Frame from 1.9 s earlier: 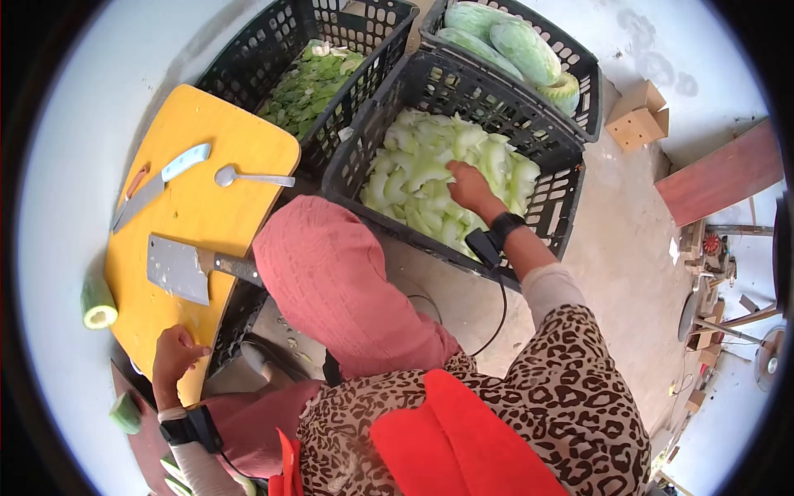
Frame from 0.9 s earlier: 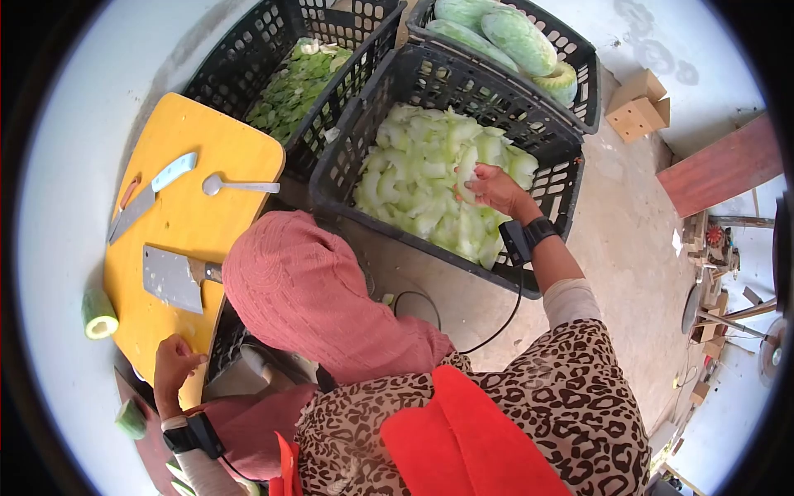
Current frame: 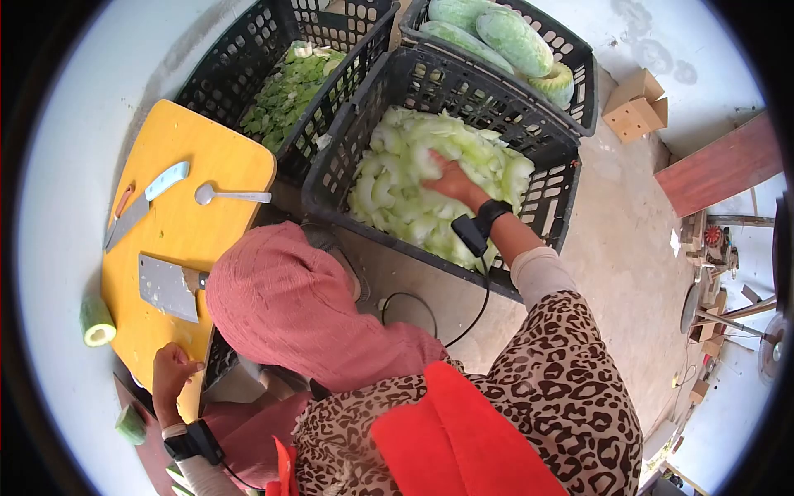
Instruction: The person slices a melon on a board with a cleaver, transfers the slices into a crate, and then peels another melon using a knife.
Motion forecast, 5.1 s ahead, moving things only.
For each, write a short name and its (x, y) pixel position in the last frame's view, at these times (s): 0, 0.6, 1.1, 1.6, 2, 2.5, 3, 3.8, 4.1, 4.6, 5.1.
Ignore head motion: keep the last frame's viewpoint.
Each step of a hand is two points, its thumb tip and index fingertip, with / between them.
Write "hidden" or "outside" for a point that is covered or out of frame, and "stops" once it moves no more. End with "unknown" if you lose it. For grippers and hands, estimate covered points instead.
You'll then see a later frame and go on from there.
cleaver with dark handle: (172, 286) (172, 286) (172, 286) (172, 286) (172, 286) (172, 286) (172, 286) (172, 286) (172, 286) (172, 286) (157, 311)
right hand: (420, 185)/(429, 151) (474, 186)/(474, 172) (496, 183)/(516, 172) (478, 214)/(484, 181) (483, 180)/(489, 158) (484, 189)/(484, 173) (466, 204)/(474, 192) (475, 184)/(467, 170) (492, 186)/(496, 177) (410, 132)/(399, 114) (217, 312)/(186, 286)

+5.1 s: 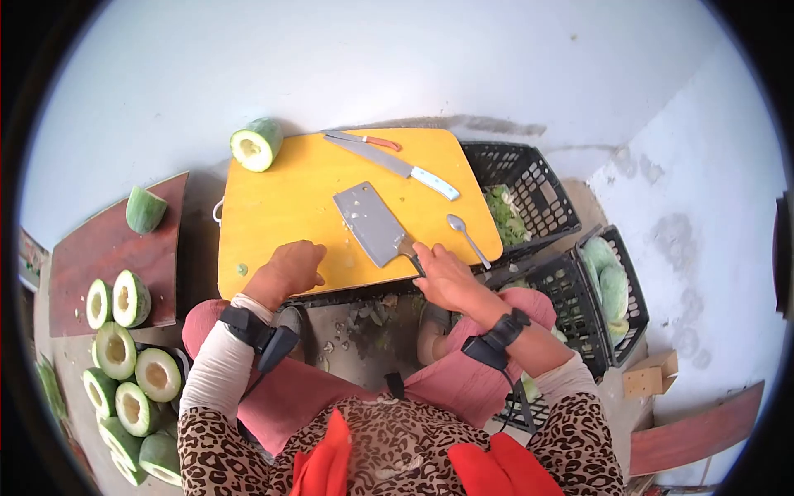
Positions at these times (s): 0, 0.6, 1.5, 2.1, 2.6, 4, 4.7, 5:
cleaver with dark handle: (376, 228) (384, 216) (481, 182) (456, 171) stops
green melon half: (256, 145) (256, 145) (256, 145) (256, 145) (252, 139) (301, 184) (299, 191) (294, 235)
left hand: (320, 280)/(314, 262) (330, 289)/(325, 271) (338, 288)/(337, 272) (346, 289)/(348, 284) (282, 163)/(271, 146) (293, 185)/(287, 149) (287, 188)/(278, 168) (286, 244)/(285, 198)
right hand: (421, 281)/(420, 248) (424, 260)/(424, 250) (506, 221)/(508, 213) (486, 211)/(490, 201) (413, 199)/(411, 190) (321, 212)/(328, 181) (329, 187)/(329, 185) (322, 234)/(324, 198)

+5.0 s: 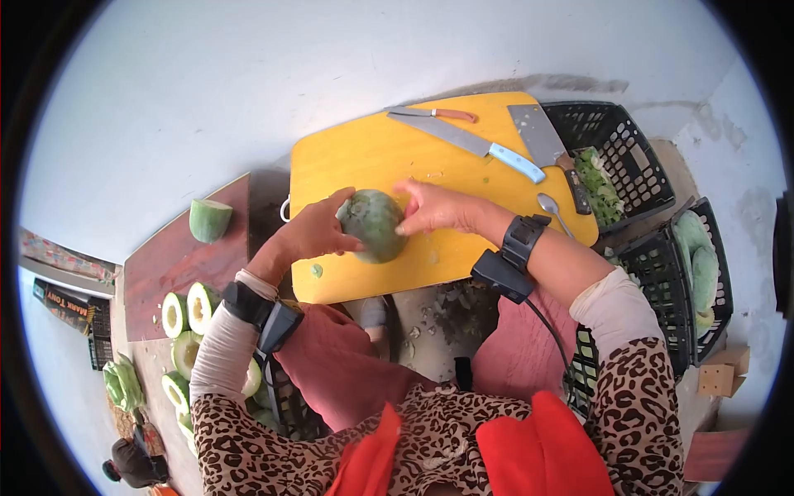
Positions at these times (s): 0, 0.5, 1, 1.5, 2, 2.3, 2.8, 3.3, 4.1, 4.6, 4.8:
green melon half: (371, 224) (367, 236) (369, 235) (372, 233) (379, 231) (394, 232) (399, 231) (396, 231) (420, 228) stops
left hand: (356, 248)/(351, 195) (351, 255)/(342, 202) (358, 270)/(335, 215) (355, 265)/(334, 208) (370, 261)/(346, 206) (383, 263)/(362, 203) (385, 263)/(362, 202) (386, 263)/(364, 203) (411, 262)/(397, 194) (407, 267)/(414, 194) (411, 269)/(407, 195)
right hand: (396, 233)/(396, 188) (436, 247)/(422, 237) (406, 205)/(399, 198) (432, 298)/(425, 291) (454, 251)/(444, 240) (452, 195)/(447, 178) (443, 244)/(438, 232) (448, 253)/(444, 245) (547, 194)/(555, 182) (514, 166)/(518, 159) (507, 168)/(508, 157)

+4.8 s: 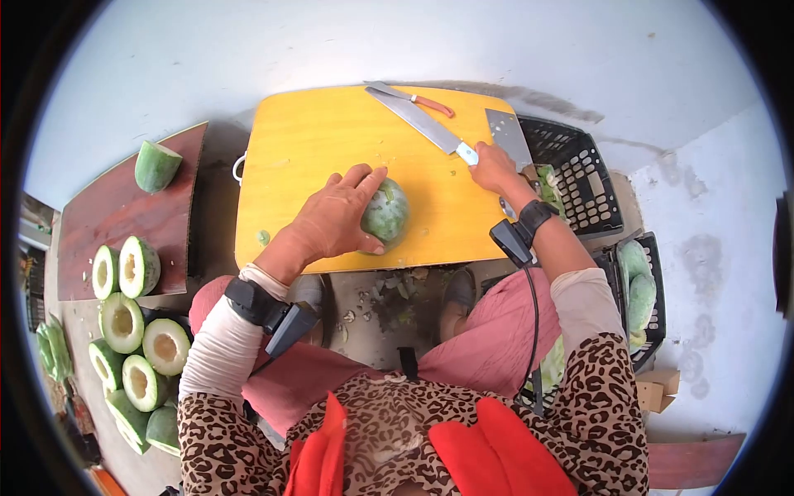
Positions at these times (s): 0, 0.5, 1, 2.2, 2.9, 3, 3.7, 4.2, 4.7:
long knife with light blue handle: (437, 133) (436, 162) (469, 180) (430, 214) (419, 200) (421, 203) (416, 184) (419, 192) (429, 198)
green melon half: (382, 212) (384, 223) (401, 226) (423, 224) stops
left hand: (372, 248)/(382, 171) (379, 254)/(366, 178) (405, 255)/(378, 186) (417, 234)/(419, 208) (416, 236)/(421, 214) (417, 236)/(423, 216) (417, 232)/(420, 210) stops
right hand: (475, 167)/(478, 156) (463, 202)/(465, 186) (469, 245)/(477, 218) (463, 308)/(466, 286) (449, 286)/(452, 268) (446, 294)/(452, 278) (438, 271)/(444, 255) (442, 284)/(448, 268) (449, 288)/(452, 276)

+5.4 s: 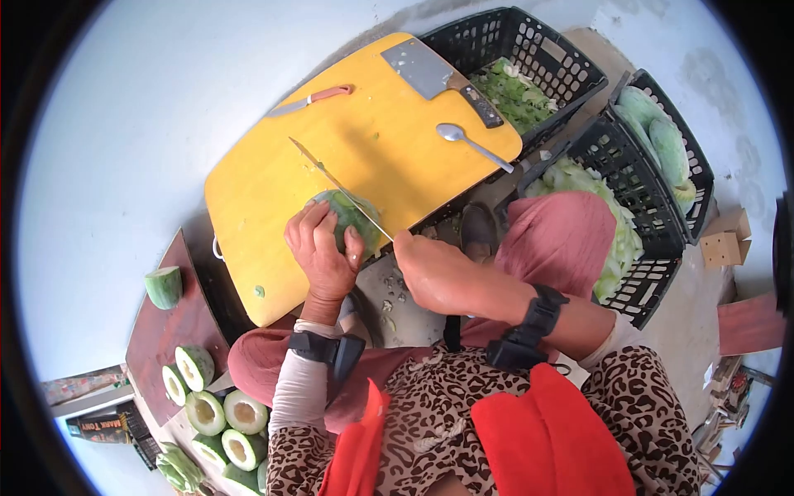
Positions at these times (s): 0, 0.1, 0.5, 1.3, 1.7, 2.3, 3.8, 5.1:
long knife with light blue handle: (349, 196) (351, 198) (356, 208) (360, 200) (386, 217) (331, 212) (299, 194) (317, 196)
green melon half: (350, 221) (348, 221) (342, 219) (341, 219) (334, 221) (321, 231) (317, 227) (326, 226)
left hand: (348, 228)/(334, 213) (348, 226)/(333, 212) (341, 222)/(326, 211) (341, 222)/(326, 208) (347, 218)/(296, 201) (323, 228)/(287, 207) (317, 225)/(301, 212) (316, 225)/(301, 212)
right hand: (416, 270)/(412, 256) (416, 271)/(413, 256) (427, 281)/(423, 264) (415, 262)/(414, 250) (427, 273)/(436, 260) (407, 281)/(407, 260) (363, 241)/(361, 228) (380, 252)/(381, 241)

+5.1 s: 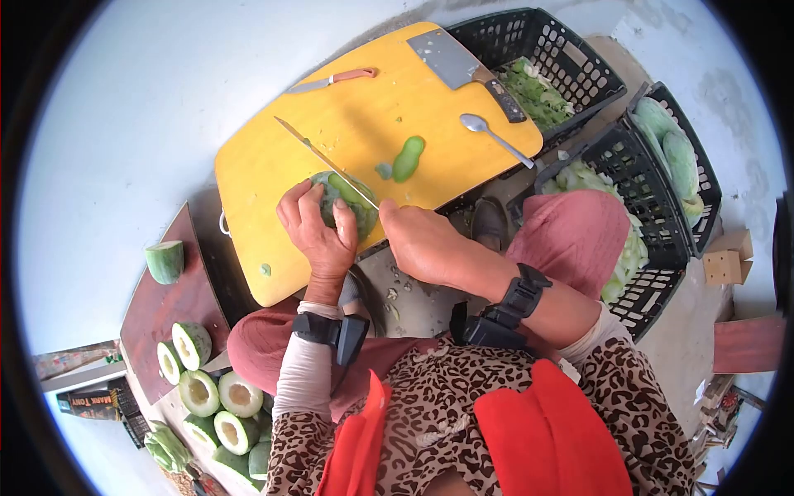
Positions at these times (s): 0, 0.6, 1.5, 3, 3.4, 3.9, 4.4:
long knife with light blue handle: (339, 172) (360, 187) (366, 194) (333, 201) (325, 191) (314, 181) (319, 175)
left hand: (335, 203)/(321, 188) (337, 202)/(322, 188) (340, 207)/(322, 193) (356, 211)/(331, 197) (359, 215)/(334, 204) stops
right hand: (399, 234)/(400, 224) (413, 257)/(419, 248) (414, 267)/(412, 251) (416, 257)/(413, 235) (395, 249)/(395, 219) (374, 237)/(381, 212) (372, 240)/(384, 220)

